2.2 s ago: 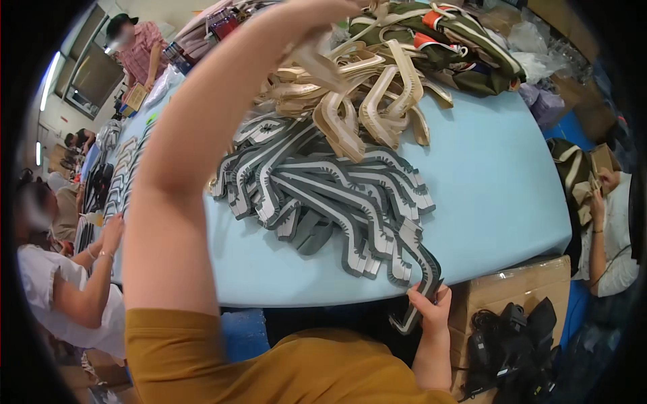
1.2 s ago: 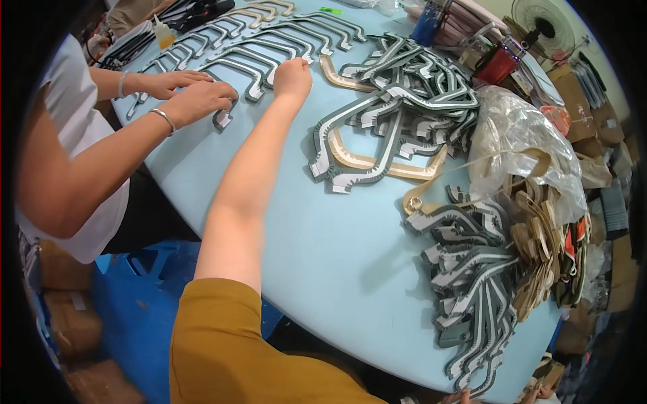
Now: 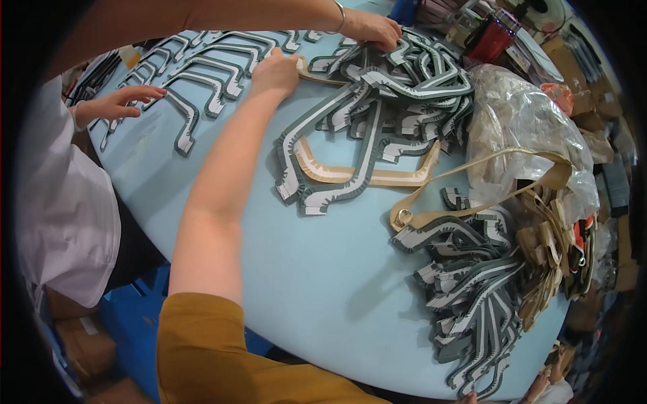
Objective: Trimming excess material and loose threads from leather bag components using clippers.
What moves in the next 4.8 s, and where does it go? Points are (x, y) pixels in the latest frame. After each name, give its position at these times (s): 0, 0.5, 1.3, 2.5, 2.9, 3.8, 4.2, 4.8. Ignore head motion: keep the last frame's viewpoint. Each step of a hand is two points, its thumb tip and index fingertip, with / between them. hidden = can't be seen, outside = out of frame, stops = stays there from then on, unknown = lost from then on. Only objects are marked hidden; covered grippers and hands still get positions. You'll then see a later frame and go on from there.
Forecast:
beige leather strip: (374, 177) (374, 177) (374, 177) (324, 244) (367, 282) (296, 285) (320, 298) (343, 339)
left hand: (287, 65)/(292, 59) (289, 63)/(293, 56) (352, 164)/(355, 144) (380, 236)/(384, 232) (262, 292)/(273, 261) (272, 313)/(275, 310) (284, 334)/(301, 316) (312, 361)/(321, 348)
right hand: (474, 394)/(465, 399) (474, 394)/(465, 398) (476, 391)/(471, 392) (475, 390)/(470, 388) (478, 389)/(473, 388) (474, 386)/(472, 382) stops

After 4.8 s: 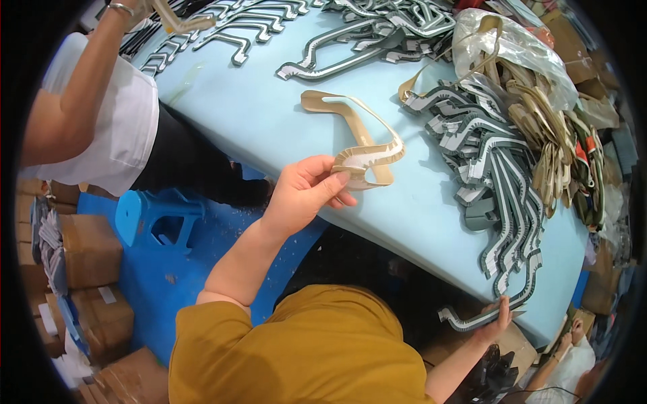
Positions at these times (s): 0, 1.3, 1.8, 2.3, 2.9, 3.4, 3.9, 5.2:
green and white leather strip: (520, 299) (507, 300) (505, 298) (500, 300) (495, 306) (465, 298) (489, 312) (461, 324)
thread clippers: hidden (504, 312) (505, 309) (497, 313) (492, 322) (468, 310) (464, 323) (483, 337)
beige leather strip: (372, 139) (350, 131) (304, 38) (585, 108) hidden hidden hidden hidden
left hand: (345, 176)/(353, 169) (352, 157)/(349, 161) (255, 9)/(259, 9) (582, 119)/(583, 114) (487, 244)/(488, 236) (452, 244)/(456, 236) (423, 324)/(422, 327) (409, 275)/(418, 265)
right hand: (506, 301)/(505, 297) (491, 301)/(492, 298) (491, 299)/(491, 297) (488, 304)/(486, 302) (478, 311)/(474, 307) (447, 311)/(441, 304) (507, 287)/(497, 283) (477, 316)/(475, 308)

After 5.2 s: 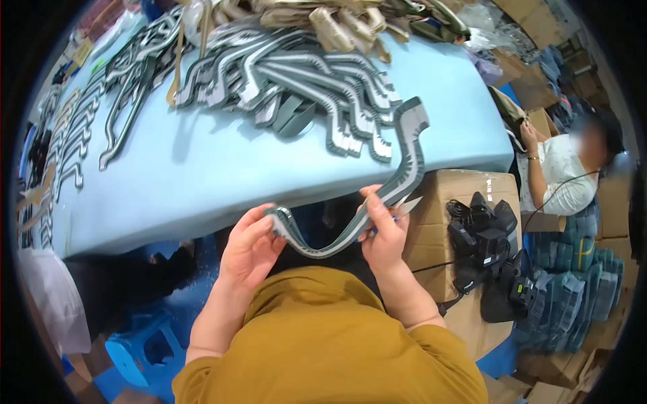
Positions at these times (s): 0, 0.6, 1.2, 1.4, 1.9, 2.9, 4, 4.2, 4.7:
green and white leather strip: (364, 217) (371, 213) (301, 242) (299, 242) (325, 219) (277, 233) (286, 232) (287, 232) (293, 239)
thread clippers: (403, 209) (402, 215) (328, 262) (327, 262) (355, 242) (371, 271) (337, 224) (333, 219) (323, 223)
left hand: (267, 220)/(271, 206) (277, 238)/(279, 228) (280, 234)/(285, 211) (278, 232)/(283, 210) (285, 251)/(289, 223) (230, 199)/(232, 180) (285, 239)/(293, 231) (286, 239)/(293, 229) (289, 244)/(299, 238)
right hand: (373, 197)/(365, 192) (368, 205)/(362, 198) (338, 243)/(313, 224) (336, 245)/(313, 224) (348, 231)/(337, 205) (365, 279)/(376, 280) (327, 233)/(327, 216) (337, 227)/(334, 201) (329, 232)/(322, 208)

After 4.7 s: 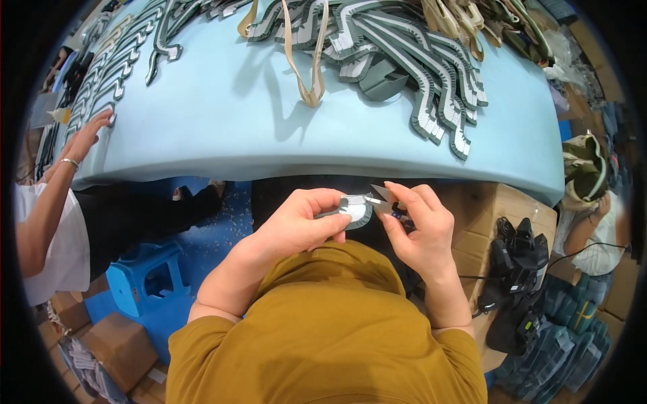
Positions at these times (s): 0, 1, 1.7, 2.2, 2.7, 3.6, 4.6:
green and white leather strip: (351, 211) (348, 217) (349, 225) (351, 229) (354, 234) (349, 214) outside
thread clippers: (387, 202) (407, 211) (387, 224) (393, 225) (388, 231) (375, 223) (469, 191)
left hand: (347, 216)/(357, 211) (346, 221)/(353, 197) (345, 224)/(356, 203) (347, 229)/(359, 209) (349, 236)/(363, 218) (348, 217)/(354, 196) outside
right hand: (389, 213)/(391, 186) (401, 222)/(405, 198) (392, 234)/(392, 214) (400, 235)/(396, 215) (396, 239)/(392, 223) (384, 232)/(385, 217) (453, 191)/(445, 196)

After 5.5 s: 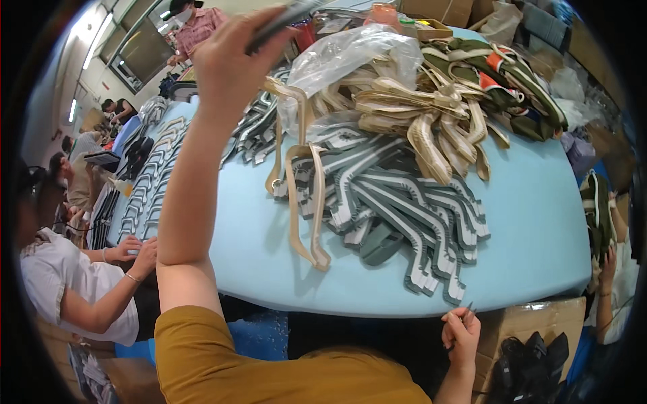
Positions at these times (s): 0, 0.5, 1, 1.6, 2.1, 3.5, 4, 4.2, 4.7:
thread clippers: (468, 313) (470, 310) (470, 311) (463, 313) (460, 313) (462, 314) (453, 316) (460, 315) (439, 316)
beige leather strip: (306, 212) (306, 212) (290, 206) hidden hidden hidden hidden hidden hidden
beige leather strip with metal ring: (283, 116) (283, 116) (283, 116) (283, 116) hidden (271, 120) (424, 68) hidden hidden
left hand: (288, 33)/(280, 10) (248, 64)/(238, 54) (295, 217)/(269, 169) (395, 31)/outside (426, 82)/(436, 53) (244, 120)/(255, 102) (414, 69)/(409, 44) (409, 66)/(417, 43) (355, 203)/(338, 167)
right hand: (451, 316)/(448, 320) (451, 311)/(447, 316) (452, 311)/(448, 315) (446, 313)/(440, 317) (442, 315)/(435, 317) (444, 314)/(437, 316) (436, 318)/(431, 319) (442, 317)/(436, 318) (418, 316)/(417, 316)

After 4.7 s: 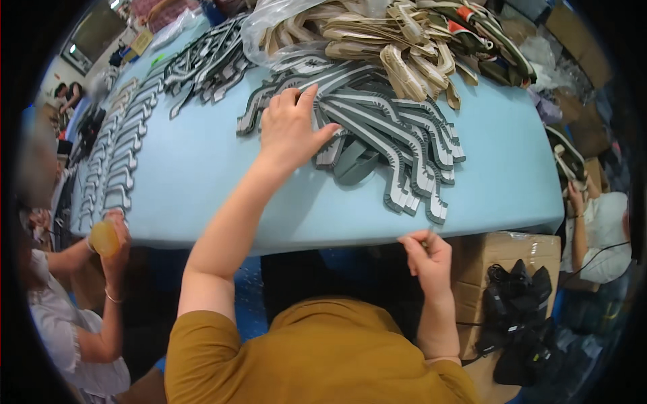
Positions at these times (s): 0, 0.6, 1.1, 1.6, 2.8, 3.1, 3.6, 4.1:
thread clippers: (428, 240) (400, 232) (402, 218) (402, 222) (392, 255) (373, 269) (367, 276) (401, 259)
bunch of green leather strips: (326, 89) (319, 89) (299, 96) (297, 108) stops
green and white leather strip: hidden hidden hidden (329, 69) (339, 259) (337, 263) (336, 275) (336, 268)
left hand: (331, 123)/(313, 87) (324, 94)/(318, 73) (250, 143)/(247, 118) (312, 85)/(310, 68) (338, 261)/(350, 252) (337, 267)/(348, 255) (343, 282)/(352, 271) (335, 275)/(345, 263)
right hand: (406, 241)/(404, 242) (383, 229)/(385, 230) (385, 221)/(381, 227) (384, 223)/(381, 228) (383, 266)/(393, 241) (385, 277)/(376, 255) (378, 284)/(371, 265) (400, 268)/(405, 245)

